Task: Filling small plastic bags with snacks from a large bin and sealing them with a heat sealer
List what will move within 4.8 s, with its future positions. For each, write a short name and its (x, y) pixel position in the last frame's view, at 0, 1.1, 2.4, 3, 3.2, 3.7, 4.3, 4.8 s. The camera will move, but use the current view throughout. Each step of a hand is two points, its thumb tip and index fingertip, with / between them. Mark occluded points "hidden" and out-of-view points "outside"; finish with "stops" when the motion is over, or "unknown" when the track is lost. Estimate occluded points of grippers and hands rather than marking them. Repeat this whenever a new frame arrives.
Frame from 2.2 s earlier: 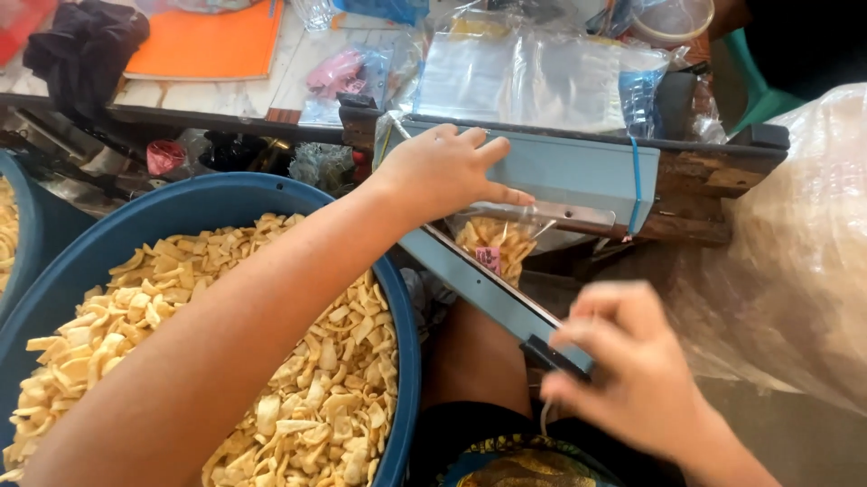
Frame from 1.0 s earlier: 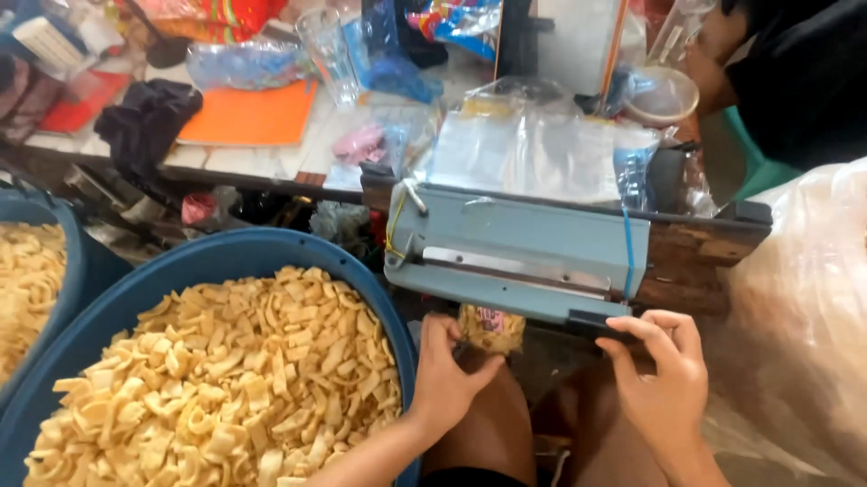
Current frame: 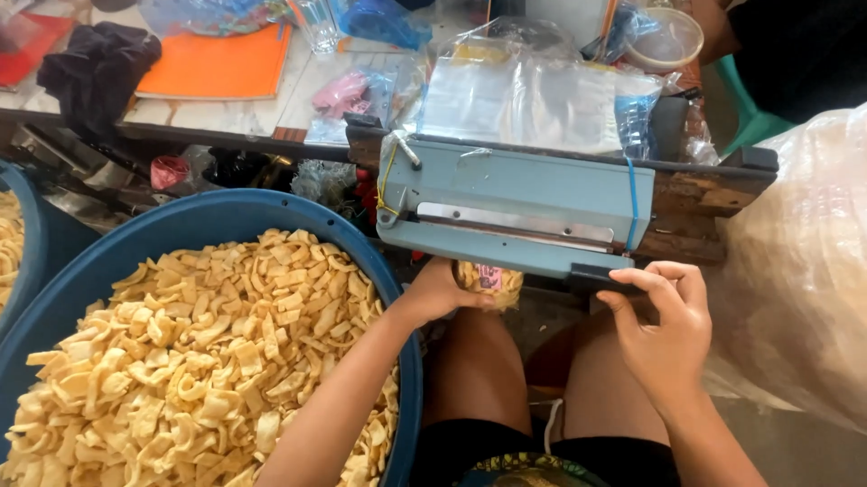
blue heat sealer lever arm: (504, 252) (455, 312) stops
small clear snack bag: (488, 280) (500, 265) hidden hidden hidden hidden hidden hidden
small clear snack bag: hidden hidden hidden (104, 378) outside outside (188, 485) outside
handful of yellow snack chips: hidden hidden hidden hidden hidden hidden (207, 437) outside
left hand: (496, 300)/(481, 254) (493, 302)/(484, 259) (425, 382)/(414, 320) outside/(22, 420) outside outside outside/(219, 481) outside/(180, 485)
right hand: (608, 286)/(616, 274) (546, 248)/(564, 203) (531, 39)/(519, 1) (150, 367)/(88, 327) (175, 434)/(149, 360) (283, 467)/(209, 469) (199, 479)/(192, 400) outside/(186, 472)

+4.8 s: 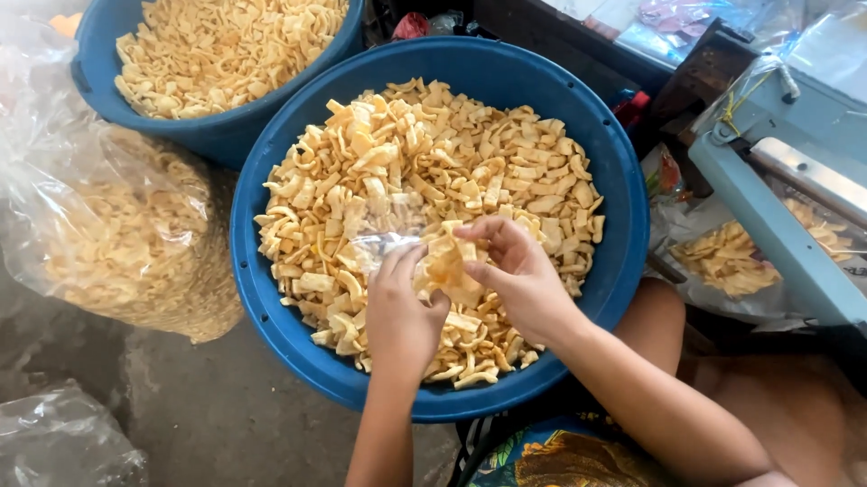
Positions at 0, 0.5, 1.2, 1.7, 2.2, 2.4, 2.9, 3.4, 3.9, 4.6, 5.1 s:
small clear snack bag: (413, 250) (437, 273) (439, 286) (430, 265) (423, 270) (426, 267) (432, 242) (343, 189) (395, 214) (459, 228) (413, 263)
left hand: (435, 301)/(427, 253) (429, 298)/(423, 244) (428, 297)/(425, 246) (407, 287)/(412, 230) (402, 283)/(399, 221) (408, 284)/(404, 223) (416, 257)/(409, 197) (314, 202)/(307, 117) (380, 226)/(382, 153) (434, 231)/(438, 162) (408, 262)/(407, 191)
right hand: (459, 268)/(468, 239) (511, 227)/(502, 224) (491, 274)/(476, 235) (422, 261)/(390, 226) (512, 378)/(495, 291) (505, 357)/(476, 315) (413, 225)/(407, 183) (432, 321)/(417, 250) (480, 284)/(470, 253) (496, 154)/(473, 118) (497, 345)/(476, 312)

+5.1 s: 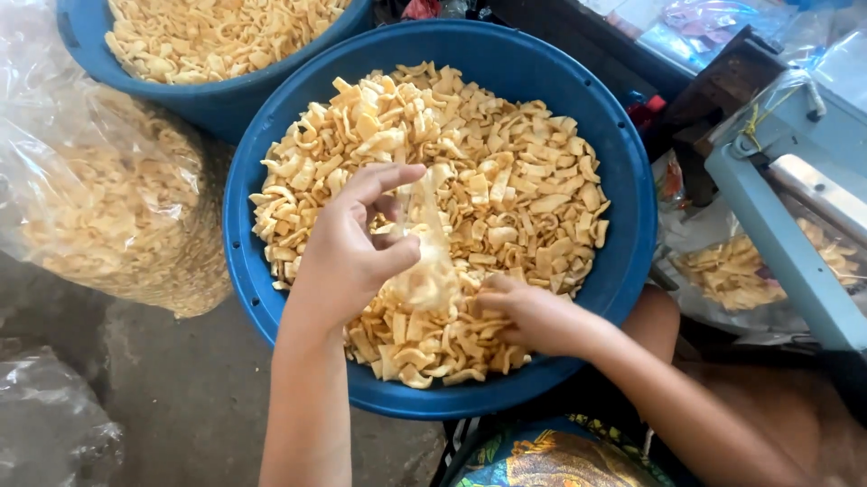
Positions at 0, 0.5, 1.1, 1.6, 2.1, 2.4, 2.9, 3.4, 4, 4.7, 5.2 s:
small clear snack bag: (423, 254) (486, 236) (453, 236) (536, 210) (550, 279) (539, 311) (438, 279) (418, 288) (465, 297) (475, 294) (485, 300)
left hand: (418, 252)/(421, 178) (476, 228)/(473, 155) (467, 299)/(410, 174) (524, 295)/(491, 220) (562, 337)/(532, 251) (558, 353)/(535, 275) (465, 321)/(430, 237) (445, 337)/(412, 239) (480, 369)/(461, 270) (494, 345)/(470, 264) (471, 320)/(454, 249)
right hand: (495, 341)/(475, 307) (497, 190)/(490, 136) (459, 228)/(479, 225) (507, 125)/(575, 141) (548, 243)/(611, 261) (576, 290)/(563, 308) (518, 330)/(510, 294) (498, 352)/(500, 318) (533, 301)/(522, 290) (680, 257)/(656, 278) outside

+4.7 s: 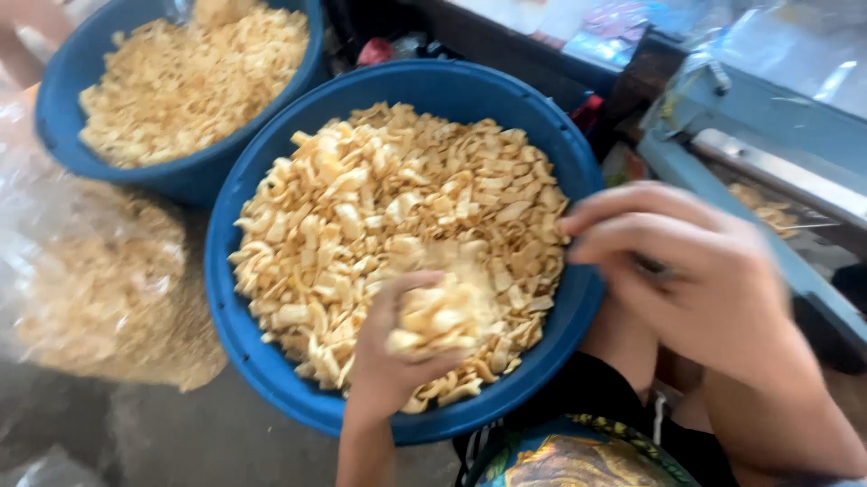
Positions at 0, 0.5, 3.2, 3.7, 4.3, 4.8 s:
small clear snack bag: (440, 311) (461, 315) hidden hidden (580, 221) (620, 242)
small pink paper label: hidden hidden hidden hidden outside (650, 254)
left hand: (465, 357)/(431, 283) (449, 337)/(423, 272) unknown
right hand: (604, 243)/(586, 266) (852, 215)/outside (704, 31)/(677, 27) (616, 32)/(622, 28) outside (652, 225)/(643, 251)

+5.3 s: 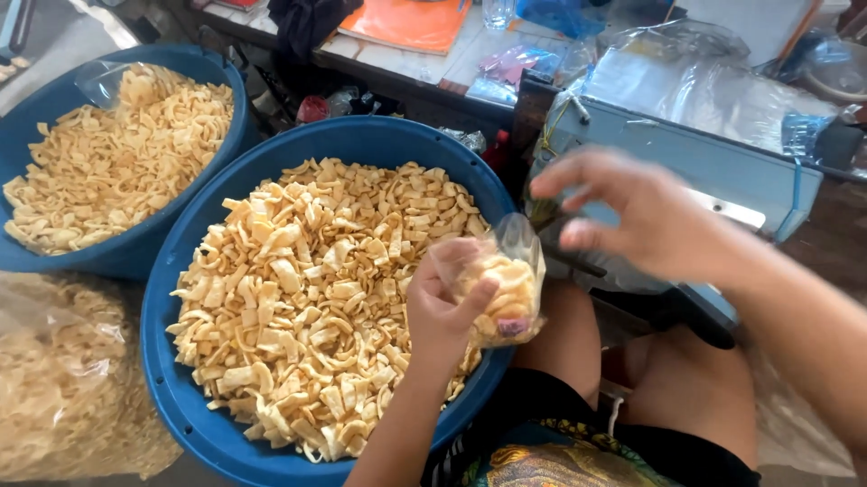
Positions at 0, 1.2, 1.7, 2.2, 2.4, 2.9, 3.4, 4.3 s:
blue heat sealer lever arm: (677, 287) (677, 287) (677, 287) (677, 287) (677, 287) (644, 236) (645, 217) (639, 212)
small clear snack bag: (501, 287) outside (679, 239) (636, 213) (633, 216) (633, 221) (618, 238) (609, 246)
small pink paper label: (512, 325) outside (686, 261) (637, 231) (635, 233) (634, 237) (627, 244) (619, 249)
left hand: (502, 288)/(472, 245) (838, 125)/(816, 118) (645, 197)/(642, 194) (596, 177)/(588, 169) (590, 175)/(595, 153) (619, 166)/(682, 193) (621, 160)/(684, 195) (604, 281)/(573, 226)
right hand: (542, 250)/(533, 204) outside (752, 218)/(765, 222) (696, 202)/(711, 206) (693, 201)/(711, 207) (671, 320)/(694, 299) (736, 285)/(749, 264) (725, 268)/(744, 252)

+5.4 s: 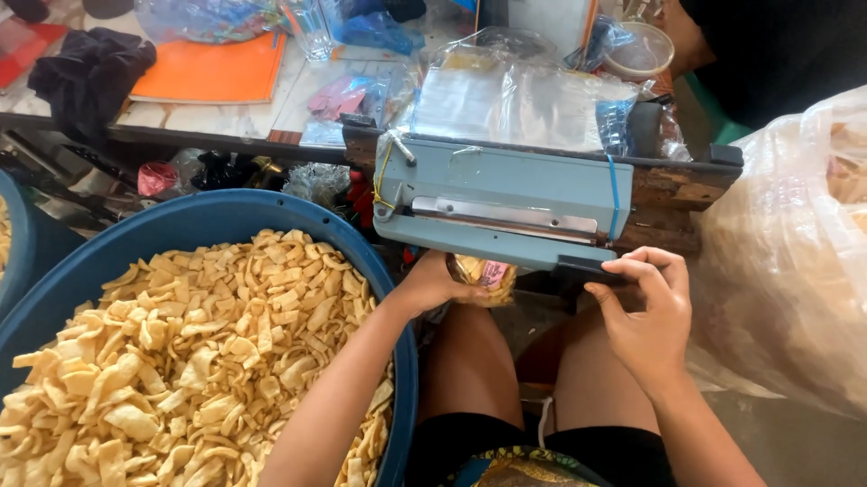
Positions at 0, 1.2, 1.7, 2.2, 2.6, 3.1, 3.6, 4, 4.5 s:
blue heat sealer lever arm: (496, 248) (483, 289) stops
small clear snack bag: (484, 276) (487, 258) (467, 296) (491, 256) (493, 255) (495, 257) (496, 257) (519, 291) (674, 399)
small pink paper label: (494, 275) (501, 266) (502, 265) (504, 264) (504, 262) (507, 261) (507, 262) (530, 295) (693, 406)
left hand: (492, 302)/(467, 249) (491, 292)/(500, 261) (491, 290)/(495, 253) (492, 297)/(494, 257) (492, 305)/(493, 263) (494, 307)/(489, 263) (491, 309)/(483, 265) (502, 335)/(490, 287) (598, 449)/(606, 379)
right hand: (591, 280)/(609, 262) (538, 242)/(551, 201) (449, 221)/(448, 179) (555, 240)/(562, 203) (553, 239)/(557, 235) (547, 257)/(553, 256) (547, 258)/(553, 257) (600, 289)/(603, 284) (684, 459)/(712, 367)

